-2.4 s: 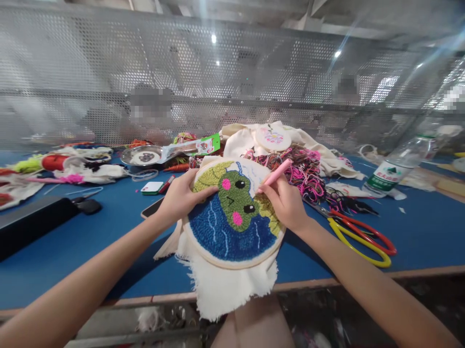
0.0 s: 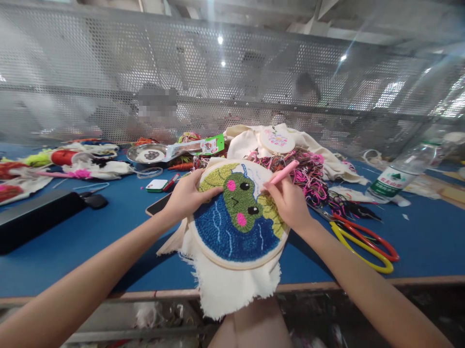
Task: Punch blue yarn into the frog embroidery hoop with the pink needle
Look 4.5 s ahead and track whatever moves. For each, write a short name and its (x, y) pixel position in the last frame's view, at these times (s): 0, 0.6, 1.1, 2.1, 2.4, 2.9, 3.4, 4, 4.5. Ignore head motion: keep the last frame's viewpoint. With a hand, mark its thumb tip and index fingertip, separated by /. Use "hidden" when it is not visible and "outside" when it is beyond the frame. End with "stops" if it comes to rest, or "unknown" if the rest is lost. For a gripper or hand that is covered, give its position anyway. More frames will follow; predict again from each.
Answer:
frog embroidery hoop with white fabric: (238, 214) (238, 214) (237, 214) (238, 215) (252, 219) (270, 232) (265, 235) (241, 245) (241, 245)
pink punch needle: (281, 175) (287, 173) (263, 184) (301, 163) (285, 172) (283, 182) (281, 185) (296, 181) (271, 183)
left hand: (224, 188)/(216, 180) (224, 188)/(216, 179) (224, 188)/(216, 176) (224, 190)/(214, 182) (218, 185)/(232, 178) (209, 211)/(207, 203) (194, 214)/(196, 213) (182, 193)/(184, 191) (235, 179)/(232, 179)
right hand: (265, 184)/(264, 184) (271, 181)/(270, 175) (257, 191)/(263, 195) (292, 167)/(287, 172) (280, 179)/(282, 185) (284, 188)/(285, 191) (280, 189)/(282, 195) (296, 186)/(299, 192) (277, 194)/(281, 193)

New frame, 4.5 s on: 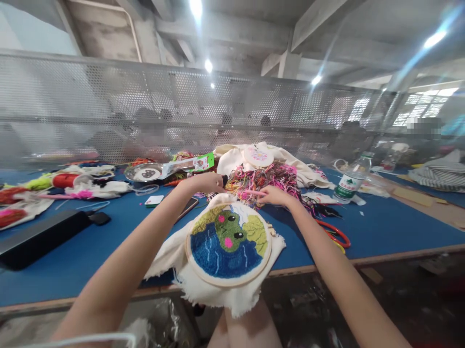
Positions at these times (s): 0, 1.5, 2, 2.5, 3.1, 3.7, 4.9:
pink punch needle: (254, 193) (278, 146) (321, 162) (280, 148) (269, 143) (310, 150) (342, 139)
blue yarn strand: hidden (239, 156) (249, 159) (244, 157) (255, 157) (250, 156) hidden
left hand: (224, 192)/(222, 191) (210, 159)/(213, 160) unknown
right hand: (260, 202)/(263, 201) (272, 143)/(270, 145) (305, 144)/(305, 143) (273, 149)/(274, 149) (260, 147)/(261, 148) (300, 140)/(299, 141) (328, 140)/(332, 135)

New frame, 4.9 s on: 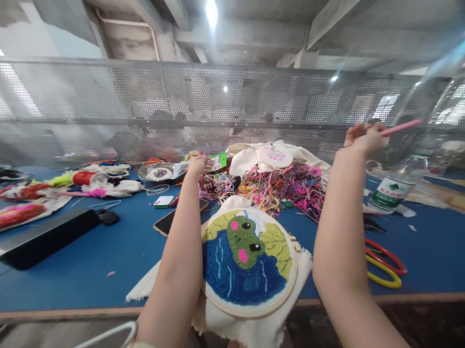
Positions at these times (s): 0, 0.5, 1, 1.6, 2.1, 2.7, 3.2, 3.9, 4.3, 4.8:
pink punch needle: (392, 130) (352, 123) (268, 130) (282, 149) (265, 149) (273, 148) (267, 149) (267, 148) (272, 149) (262, 148)
blue yarn strand: hidden hidden (259, 155) (251, 150) (254, 166) (250, 152) (248, 150) (245, 146) (245, 154) (238, 155)
right hand: (370, 133)/(378, 126) (336, 128)/(342, 122) (264, 143)/(264, 139) (276, 157)/(279, 155) (264, 160)/(265, 158) (273, 160)/(273, 156) (267, 160)/(266, 159) (267, 159)/(267, 157) (271, 160)/(272, 158) (263, 158)/(264, 157)

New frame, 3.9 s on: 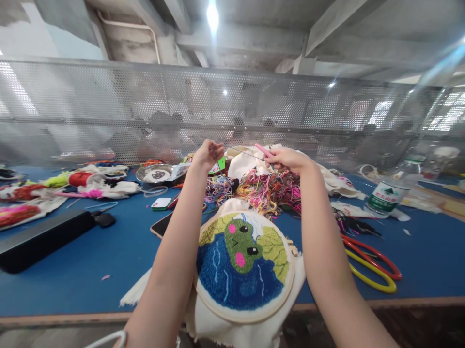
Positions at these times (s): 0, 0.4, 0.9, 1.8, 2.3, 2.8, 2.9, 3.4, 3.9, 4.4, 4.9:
pink punch needle: (265, 152) (270, 153) (261, 152) (273, 148) (255, 150) (263, 152) (261, 152) (256, 153) stops
blue yarn strand: (243, 150) (244, 157) (236, 158) (223, 159) (236, 166) (242, 159) (240, 167) hidden hidden hidden hidden
left hand: (215, 142)/(214, 145) (182, 147)/(181, 147) (244, 160)/(239, 159) (224, 144)/(216, 150) (238, 146)/(234, 153) (217, 160)/(212, 156) (220, 159)/(217, 156) (262, 156)/(258, 166) (243, 149)/(241, 159) (252, 171)/(258, 169) (249, 168)/(248, 171)
right hand: (265, 162)/(265, 161) (269, 163)/(270, 161) (262, 162)/(262, 161) (268, 158)/(271, 156) (250, 161)/(254, 161) (260, 160)/(268, 160) (258, 161)/(265, 160) (256, 162)/(259, 163) (256, 163)/(263, 163) (250, 166)/(261, 165) (253, 163)/(260, 167)

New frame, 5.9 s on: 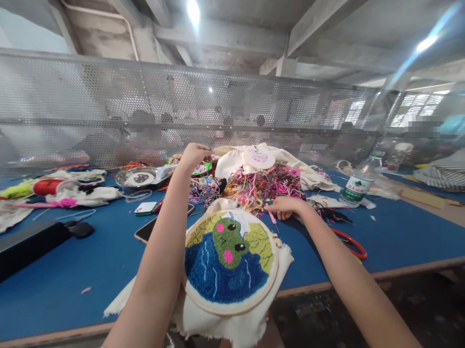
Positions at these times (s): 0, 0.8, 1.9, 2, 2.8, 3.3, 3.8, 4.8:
white yarn strand: hidden hidden hidden hidden (210, 187) (199, 179) (197, 182) (174, 176)
left hand: (215, 154)/(214, 156) (200, 139)/(203, 140) (167, 172)/(170, 173) (169, 175)/(169, 174) (211, 191)/(211, 197) (200, 179)/(201, 184) (197, 180)/(201, 180) (167, 166)/(174, 165)
right hand: (265, 207)/(275, 215) (264, 211)/(275, 217) (239, 234)/(229, 221) (241, 233)/(231, 221) (302, 171)/(304, 173) (282, 186)/(282, 187) (271, 196)/(272, 199) (273, 194)/(274, 196)

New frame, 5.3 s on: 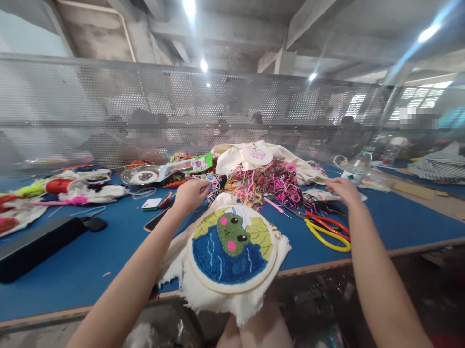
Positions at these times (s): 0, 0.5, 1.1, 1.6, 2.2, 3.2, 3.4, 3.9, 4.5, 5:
white yarn strand: (207, 188) hidden hidden hidden hidden (200, 188) (201, 194) (219, 192) (224, 186) (227, 200)
left hand: (211, 188)/(209, 192) (215, 196)/(215, 199) (214, 196)/(214, 200) (214, 196)/(213, 200) (211, 199)/(211, 202) (201, 178)/(212, 177) (201, 177)/(205, 179) (205, 174)/(211, 182) (211, 190)/(209, 194) (228, 196)/(228, 195)
right hand: (326, 183)/(327, 186) (318, 199)/(316, 200) (327, 191)/(323, 192) (330, 200)/(329, 202) unknown

